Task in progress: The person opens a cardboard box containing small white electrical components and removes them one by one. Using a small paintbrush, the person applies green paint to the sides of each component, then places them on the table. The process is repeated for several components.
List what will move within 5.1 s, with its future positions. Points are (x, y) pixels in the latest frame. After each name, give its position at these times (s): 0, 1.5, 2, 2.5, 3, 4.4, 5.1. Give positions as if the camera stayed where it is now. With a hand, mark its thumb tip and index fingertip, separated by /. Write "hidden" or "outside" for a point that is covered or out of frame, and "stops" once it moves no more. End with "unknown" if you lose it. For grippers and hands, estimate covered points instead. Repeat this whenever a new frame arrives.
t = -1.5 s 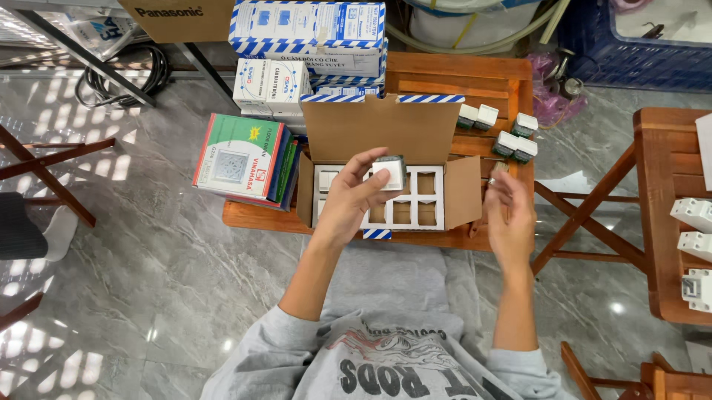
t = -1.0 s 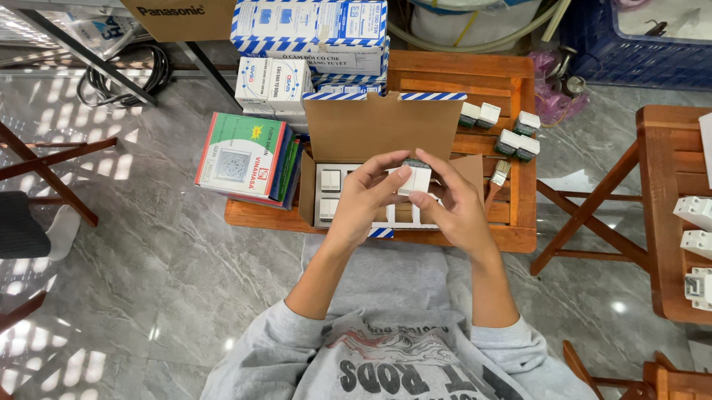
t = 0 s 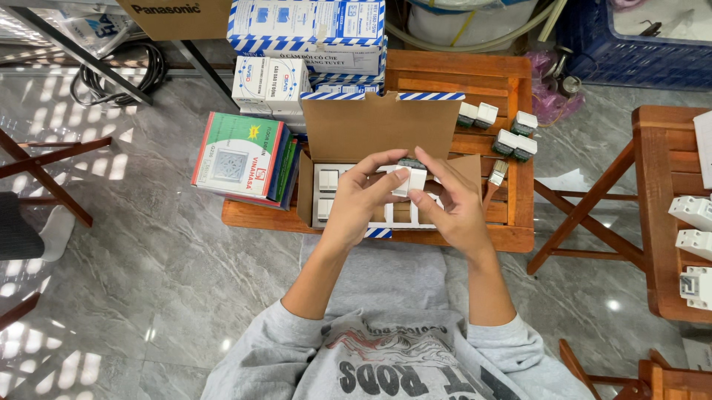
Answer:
white and dark green switch module: (409, 179) (416, 174) (415, 170) (355, 176) stops
left hand: (409, 175)/(406, 150) (414, 191)/(406, 147) (410, 187)/(405, 147) (356, 189)/(350, 155) (348, 190)/(348, 167) (394, 204)/(392, 190) (457, 234)/(460, 222)
right hand: (411, 192)/(419, 150) (432, 170)/(423, 149) (422, 182)/(427, 143) (362, 187)/(360, 159) (357, 184)/(355, 164) (505, 115)/(514, 99) (492, 156)/(505, 137)

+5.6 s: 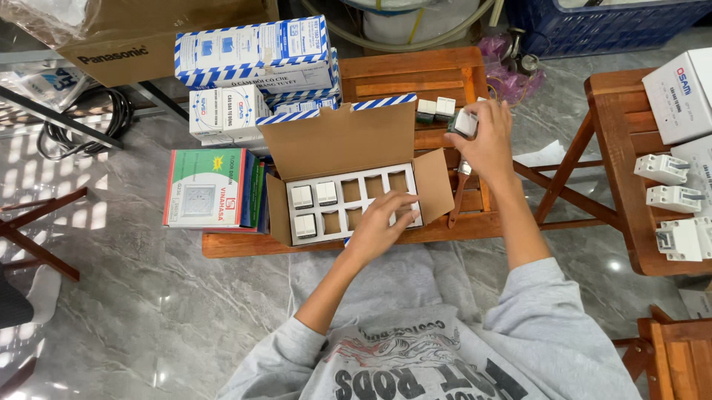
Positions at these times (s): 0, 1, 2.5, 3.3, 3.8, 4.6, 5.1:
white and dark green switch module: (464, 124) (351, 175) (359, 166) (354, 169) (357, 173) (355, 174) (366, 178)
small paintbrush with orange handle: (462, 183) (462, 183) (429, 199) (430, 198) (428, 191) (432, 192) (429, 186)
left hand: (416, 215)/(421, 202) (353, 181)/(349, 158) (347, 163)/(363, 144) (343, 163)/(359, 146) (347, 168)/(363, 152) (342, 168)/(359, 151) (356, 175)/(368, 158)
right hand: (447, 140)/(466, 112) (458, 172)/(467, 151) (417, 187)/(410, 192) (416, 183)/(409, 193) (416, 179)/(412, 184) (419, 179)/(412, 188) (418, 179)/(414, 179)

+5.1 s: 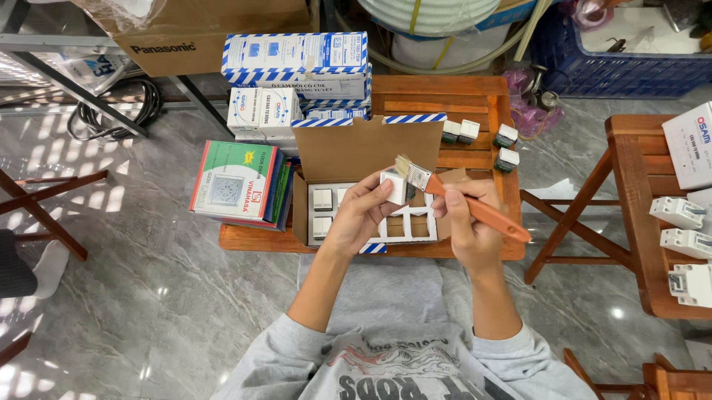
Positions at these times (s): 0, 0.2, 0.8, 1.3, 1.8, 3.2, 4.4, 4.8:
white and dark green switch module: (396, 188) (389, 183) (391, 182) (396, 190) (385, 181) (385, 184) (388, 189) (381, 190)
small paintbrush with orange handle: (461, 200) (457, 208) (455, 212) (467, 198) (452, 223) (465, 207) (461, 217) (493, 194)
left hand: (389, 182)/(400, 168) (384, 176)/(398, 163) (382, 176)/(395, 163) (388, 183)/(400, 170) (376, 174)/(392, 162) (377, 176)/(392, 164) (383, 186)/(391, 169) (378, 189)/(386, 164)
right hand: (453, 191)/(448, 191) (450, 196)/(444, 201) (441, 200)/(433, 210) (460, 188)/(453, 192) (439, 212)/(435, 218) (451, 202)/(445, 205) (454, 206)/(450, 208) (491, 183)/(486, 184)

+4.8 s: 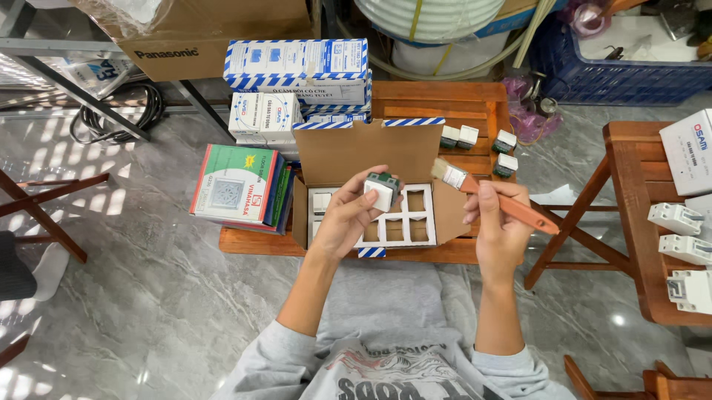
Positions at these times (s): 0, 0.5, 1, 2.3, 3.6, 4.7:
small paintbrush with orange handle: (492, 197) (469, 192) (464, 200) (455, 194) (464, 196) (478, 197)
left hand: (379, 190)/(386, 167) (378, 194)/(381, 171) (378, 196)/(378, 164) (379, 198)/(382, 163) (382, 197)/(377, 161) (364, 185)/(372, 156)
right hand: (490, 186)/(485, 186) (462, 182)/(454, 183) (466, 190)/(457, 193) (466, 185)/(454, 186) (473, 187)/(461, 189) (482, 188)/(471, 188)

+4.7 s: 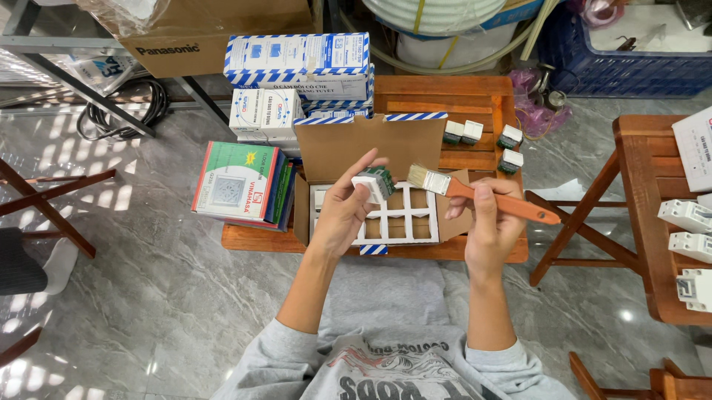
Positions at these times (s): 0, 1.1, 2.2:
small paintbrush with orange handle: (481, 196) (451, 208) (456, 214)
right hand: (484, 186)/(473, 187) (443, 205)/(440, 202) (450, 204)/(439, 202)

